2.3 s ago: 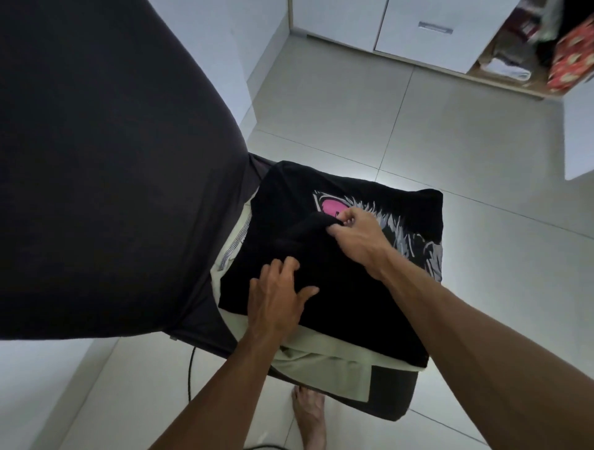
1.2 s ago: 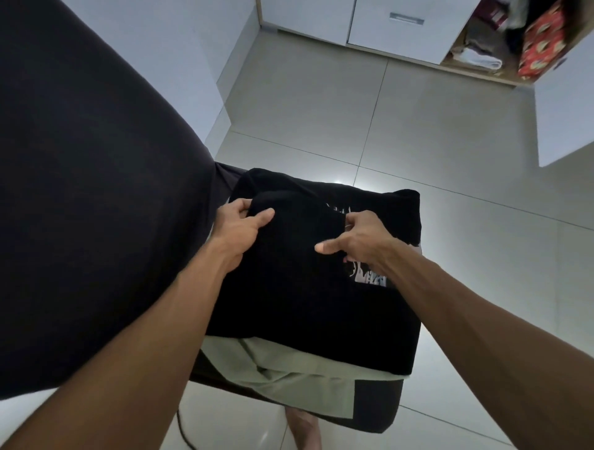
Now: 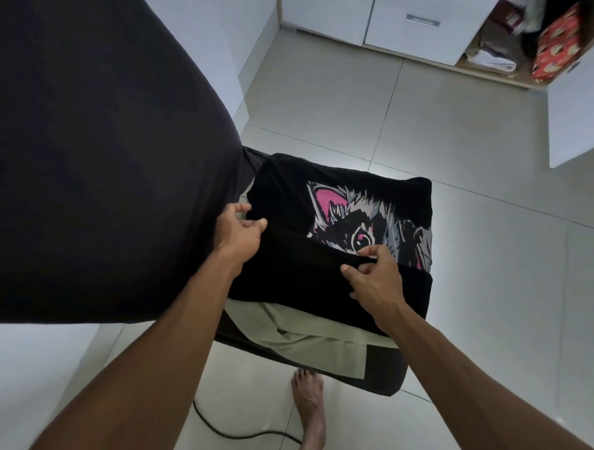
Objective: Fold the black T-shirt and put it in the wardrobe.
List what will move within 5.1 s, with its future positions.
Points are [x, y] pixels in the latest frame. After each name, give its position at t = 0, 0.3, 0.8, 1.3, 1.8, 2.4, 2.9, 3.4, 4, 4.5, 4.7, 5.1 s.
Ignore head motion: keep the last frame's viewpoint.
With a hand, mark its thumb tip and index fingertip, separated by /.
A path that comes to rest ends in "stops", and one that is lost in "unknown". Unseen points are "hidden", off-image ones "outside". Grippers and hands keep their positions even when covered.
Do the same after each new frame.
black printed T-shirt: [334, 239] [334, 240] [332, 243] [340, 242] [338, 240] [367, 229] [357, 235] [349, 252] [339, 256] [339, 259] [335, 262] [329, 261]
left hand: [264, 220]/[250, 205] [270, 224]/[252, 203] [325, 256]/[312, 246] [358, 225]/[344, 204] [385, 186]/[370, 162] [426, 174]/[414, 180] [391, 167]/[378, 155] [322, 209]/[328, 222] [305, 256]/[301, 255] [287, 265]/[298, 245] [289, 278]/[300, 254] [301, 231]/[275, 235]
right hand: [344, 267]/[359, 255] [345, 269]/[359, 257] [401, 281]/[401, 260] [405, 234]/[407, 209] [406, 189]/[407, 176] [425, 187]/[427, 190] [455, 204]/[463, 202] [463, 275]/[456, 265] [434, 283]/[433, 277] [388, 279]/[385, 260] [372, 270]/[369, 241] [357, 238]/[360, 227]

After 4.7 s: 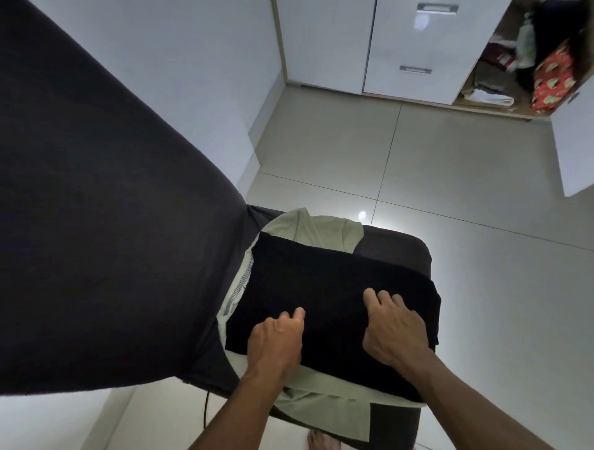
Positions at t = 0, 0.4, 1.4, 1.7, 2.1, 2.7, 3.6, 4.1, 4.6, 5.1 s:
black printed T-shirt: [332, 314] [325, 315] [325, 320] [323, 320] [329, 298] [321, 311] [326, 311] stops
left hand: [288, 332]/[299, 306] [296, 287]/[274, 289] [291, 268]/[278, 240] [291, 267]/[271, 237] [289, 330]/[267, 323] [278, 359]/[275, 341] [273, 281]/[268, 287] [266, 281]/[259, 281] [267, 271]/[260, 267] [289, 252]/[271, 231]
right hand: [369, 321]/[365, 291] [351, 290]/[355, 278] [322, 287]/[314, 263] [316, 279]/[307, 249] [297, 349]/[294, 315] [293, 344]/[307, 337] [323, 289]/[339, 297] [327, 286]/[333, 286] [336, 275]/[346, 274] [331, 270]/[339, 245]

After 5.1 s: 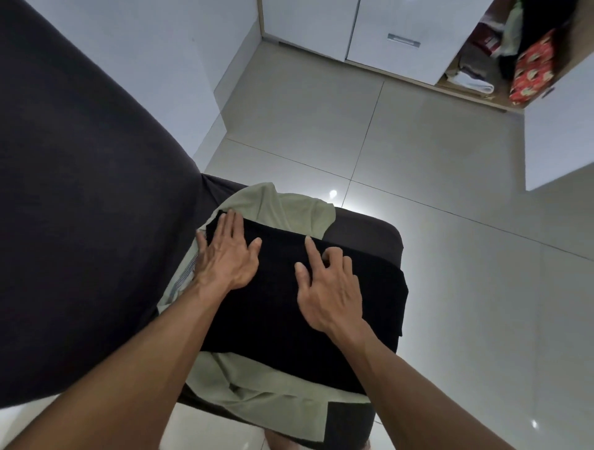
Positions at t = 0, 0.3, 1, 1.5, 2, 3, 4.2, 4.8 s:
black printed T-shirt: [292, 302] [294, 306] [305, 312] [312, 312] [310, 312] [297, 303] [327, 311] [333, 315]
left hand: [255, 237]/[235, 210] [336, 274]/[326, 238] [394, 312]/[397, 277] [399, 312]/[402, 277] [403, 320]/[401, 278] [389, 354]/[391, 341] [419, 326]/[422, 334] [390, 354]/[371, 372]
right hand: [301, 262]/[312, 233] [370, 337]/[378, 297] [408, 362]/[409, 344] [403, 320]/[411, 311] [398, 355]/[402, 344] [428, 324]/[422, 311] [413, 310]/[402, 290] [403, 325]/[395, 311]

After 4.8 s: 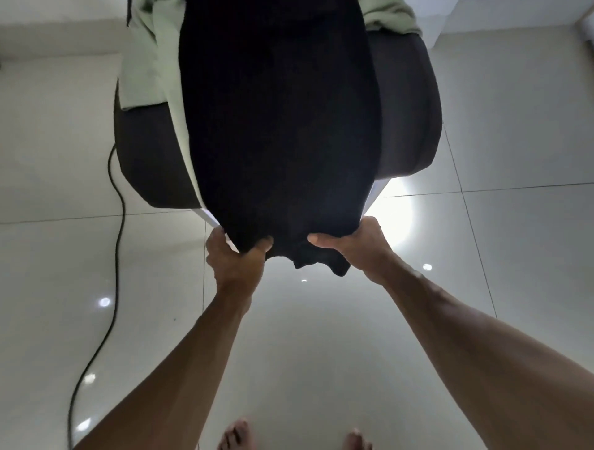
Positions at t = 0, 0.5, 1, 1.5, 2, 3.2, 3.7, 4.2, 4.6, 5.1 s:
black printed T-shirt: [281, 125] [286, 155] [289, 181] [287, 157] outside [274, 33] [276, 45] [272, 31] [273, 28] [269, 33]
left hand: [270, 236]/[240, 222] [258, 289]/[241, 287] [231, 332]/[239, 325] [211, 410]/[165, 345] outside outside outside [198, 35]/[177, 54] [200, 97]/[183, 101] [263, 2]/[255, 7]
right hand: [312, 241]/[326, 233] [323, 298]/[332, 289] [342, 357]/[348, 339] [399, 399]/[435, 290] outside outside outside [338, 18]/[363, 44] [365, 91]/[394, 84] outside

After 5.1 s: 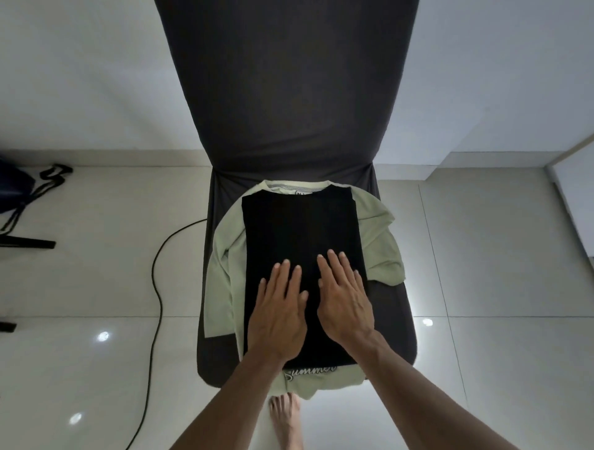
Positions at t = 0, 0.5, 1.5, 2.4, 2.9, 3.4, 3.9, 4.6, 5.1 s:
black printed T-shirt: [305, 276] [305, 276] [305, 276] [285, 268] [279, 268] [294, 257] [308, 207] [305, 277] [307, 279]
left hand: [303, 291]/[295, 265] [258, 231]/[242, 227] [281, 251]/[273, 232] [321, 265]/[296, 259] [278, 228]/[279, 244] [250, 165]/[262, 174] [240, 165]/[251, 184] [249, 302]/[248, 322] [247, 260]/[245, 276]
right hand: [325, 282]/[321, 253] [306, 245]/[305, 224] [338, 254]/[349, 233] [302, 319]/[290, 322] [327, 282]/[321, 287] [344, 251]/[335, 262] [361, 155]/[352, 158] [356, 293]/[363, 303] [356, 253]/[358, 265]

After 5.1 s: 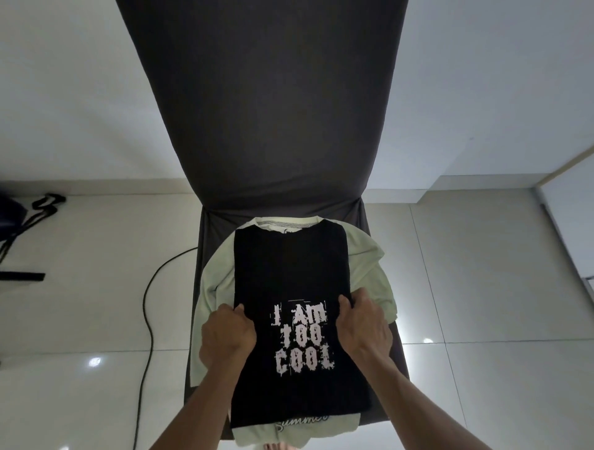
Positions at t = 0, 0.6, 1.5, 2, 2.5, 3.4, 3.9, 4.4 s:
black printed T-shirt: [297, 320] [298, 314] [294, 315] [293, 315] [337, 329] hidden hidden hidden
left hand: [236, 302]/[235, 318] [248, 265]/[234, 266] [247, 303]/[240, 316] [263, 285]/[256, 277] [308, 270]/[306, 250] unknown
right hand: [345, 292]/[348, 305] [340, 240]/[349, 242] [346, 304]/[353, 313] [324, 283]/[325, 272] [383, 284]/[367, 265] unknown

